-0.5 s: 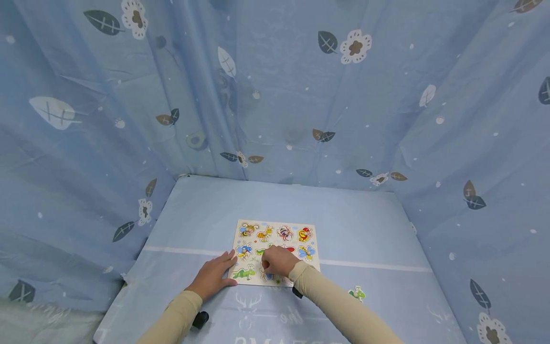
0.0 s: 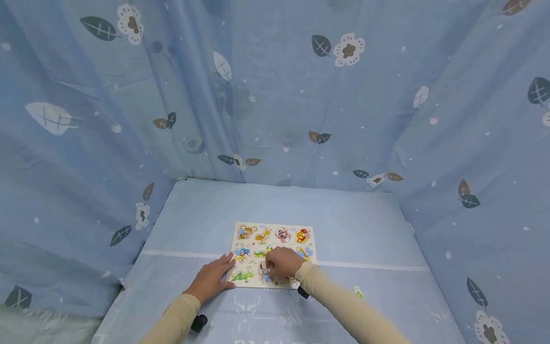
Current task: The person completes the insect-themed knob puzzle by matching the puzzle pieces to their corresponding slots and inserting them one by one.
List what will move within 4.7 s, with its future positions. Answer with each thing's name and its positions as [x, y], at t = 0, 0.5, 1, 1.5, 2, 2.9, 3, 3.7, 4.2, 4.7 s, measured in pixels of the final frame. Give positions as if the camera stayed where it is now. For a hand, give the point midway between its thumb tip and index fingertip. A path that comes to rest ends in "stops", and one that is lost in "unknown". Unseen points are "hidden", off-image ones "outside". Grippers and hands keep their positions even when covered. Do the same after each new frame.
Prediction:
green grasshopper puzzle piece: [358, 293] [358, 293] [358, 293] [352, 295] [346, 291] [245, 272] [241, 273] [237, 276] [236, 276] hidden
right hand: [268, 273] [311, 273] [346, 289] [351, 295] [347, 291] [253, 270] [248, 271] [237, 276] [237, 276] unknown

